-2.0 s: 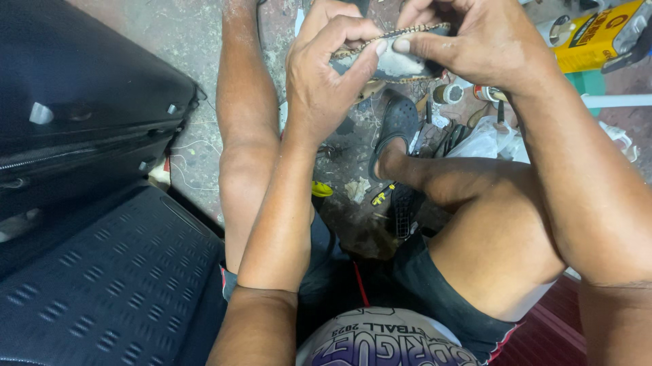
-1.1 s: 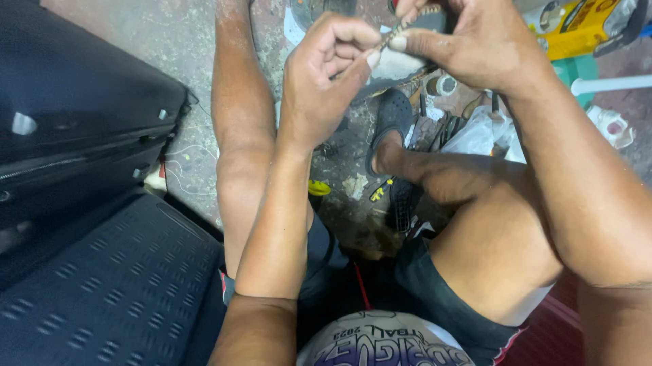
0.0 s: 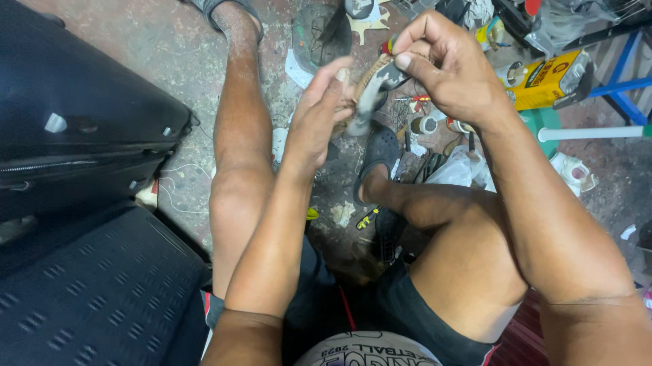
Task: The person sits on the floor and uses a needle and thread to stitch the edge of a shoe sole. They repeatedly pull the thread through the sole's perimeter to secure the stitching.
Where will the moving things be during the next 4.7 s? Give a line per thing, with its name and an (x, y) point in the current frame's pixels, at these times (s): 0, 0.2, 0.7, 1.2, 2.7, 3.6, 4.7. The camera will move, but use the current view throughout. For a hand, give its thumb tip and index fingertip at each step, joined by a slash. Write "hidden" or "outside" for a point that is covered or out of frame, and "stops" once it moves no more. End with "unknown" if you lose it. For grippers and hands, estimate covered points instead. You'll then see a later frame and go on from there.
left hand: (340, 76)/(348, 59) (347, 90)/(336, 49) (354, 82)/(337, 39) (359, 80)/(359, 64) (353, 83)/(358, 81) (357, 85)/(362, 70) (357, 86)/(358, 69)
right hand: (397, 62)/(401, 50) (408, 60)/(400, 48) (382, 67)/(389, 35) (373, 66)/(376, 61) (378, 84)/(377, 76) (379, 73)/(381, 68) (375, 75)/(377, 67)

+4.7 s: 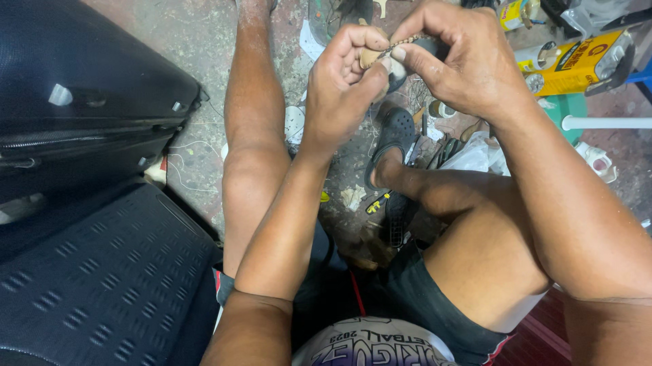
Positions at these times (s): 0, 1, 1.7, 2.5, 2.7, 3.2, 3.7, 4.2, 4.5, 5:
left hand: (384, 66)/(386, 45) (353, 39)/(374, 42) (358, 43)/(381, 44) (377, 65)/(379, 37) (382, 59)/(382, 32) (379, 63)/(379, 31) (381, 66)/(380, 36) (380, 54)/(383, 47) (373, 50)/(378, 50) (380, 69)/(385, 45)

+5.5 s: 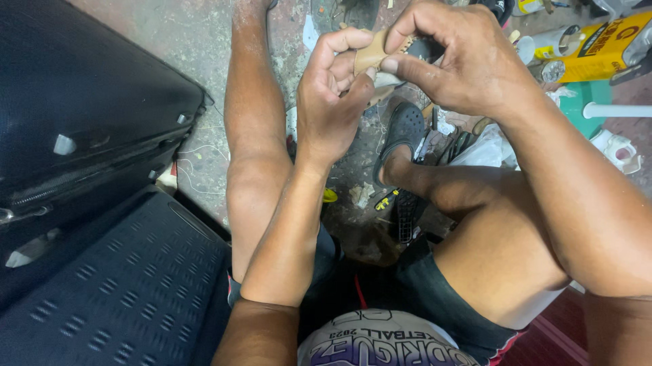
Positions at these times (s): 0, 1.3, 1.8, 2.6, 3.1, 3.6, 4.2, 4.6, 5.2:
tan and grey stitched leather shoe piece: (380, 71) (399, 67) (391, 71) (383, 73) (387, 72) (385, 70) (390, 73) (387, 76) (380, 73)
left hand: (370, 75)/(365, 37) (374, 80)/(368, 36) (371, 71)/(378, 52) (359, 61)/(375, 55) (368, 66)/(373, 54) (364, 70)/(372, 51) (372, 71)/(375, 54) (371, 70)/(376, 54) (346, 51)/(357, 47)
right hand: (391, 63)/(399, 46) (409, 33)/(403, 38) (398, 52)/(405, 47) (395, 54)/(400, 51) (391, 49)/(400, 45) (397, 47)/(404, 46) (389, 51)/(398, 46) (388, 55)/(396, 48) (389, 57)/(395, 51)

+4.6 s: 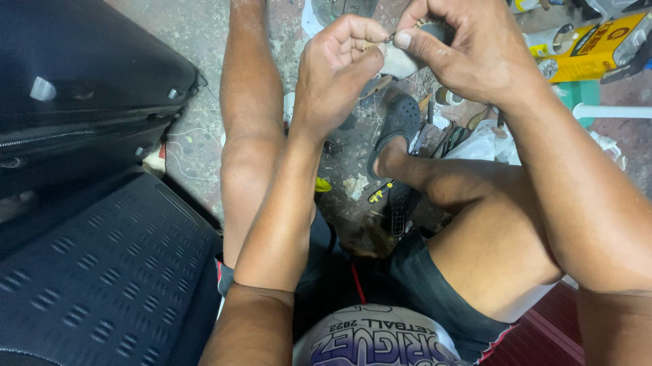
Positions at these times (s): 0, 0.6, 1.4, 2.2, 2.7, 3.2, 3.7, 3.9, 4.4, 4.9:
left hand: (382, 54)/(387, 38) (355, 33)/(367, 30) (376, 44)/(378, 16) (382, 43)/(390, 26) (368, 41)/(380, 13) (378, 48)/(382, 31) (379, 42)/(381, 15) (380, 37)/(381, 16) (383, 27)/(389, 9) (380, 41)/(380, 7)
right hand: (400, 38)/(408, 32) (401, 41)/(407, 35) (402, 37)/(405, 28) (410, 25)/(411, 24) (414, 22)/(413, 17) (406, 31)/(409, 30) (406, 27)/(406, 21) (400, 38)/(404, 30) (400, 37)/(406, 37) (403, 31)/(409, 31)

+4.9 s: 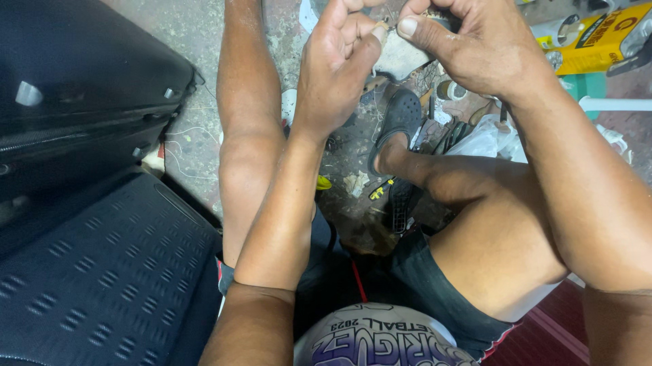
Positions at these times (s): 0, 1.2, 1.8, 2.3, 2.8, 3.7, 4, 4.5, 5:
left hand: (379, 37)/(378, 3) (378, 45)/(381, 30) (336, 15)/(355, 17) (370, 42)/outside (375, 39)/(367, 6) (382, 43)/(382, 17) (364, 27)/(370, 23) (383, 41)/(386, 33) (381, 42)/(383, 32)
right hand: (401, 28)/(408, 27) (401, 30)/(408, 27) (401, 28)/(407, 26) (408, 24)/(407, 12) (403, 33)/(405, 30) (407, 26)/(409, 11) (402, 28)/(406, 18) (407, 28)/(409, 14) (401, 31)/(408, 26)

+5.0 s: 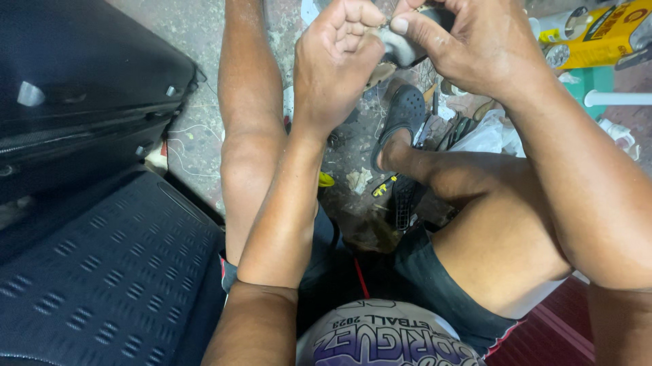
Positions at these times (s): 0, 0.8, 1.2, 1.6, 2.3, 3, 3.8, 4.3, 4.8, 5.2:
tan and grey stitched leather shoe piece: (398, 47) (401, 51) (406, 47) (405, 47) (408, 45) (403, 27) (391, 39) (386, 32) (389, 37) (391, 35)
left hand: (380, 36)/(381, 26) (385, 40)/(388, 30) (383, 29)/(388, 26) (374, 23)/outside (381, 34)/outside (382, 31)/outside (357, 5)/outside (355, 11)/outside (348, 6)/(371, 2) (354, 13)/outside
right hand: (401, 24)/(408, 19) (397, 26)/(401, 22) (406, 22)/(411, 17) (415, 13)/(418, 12) (420, 14)/(418, 9) (432, 7)/(442, 9) (429, 1)/(425, 5) (424, 9)/(428, 1) (419, 18)/(422, 3) (426, 9)/(436, 3)

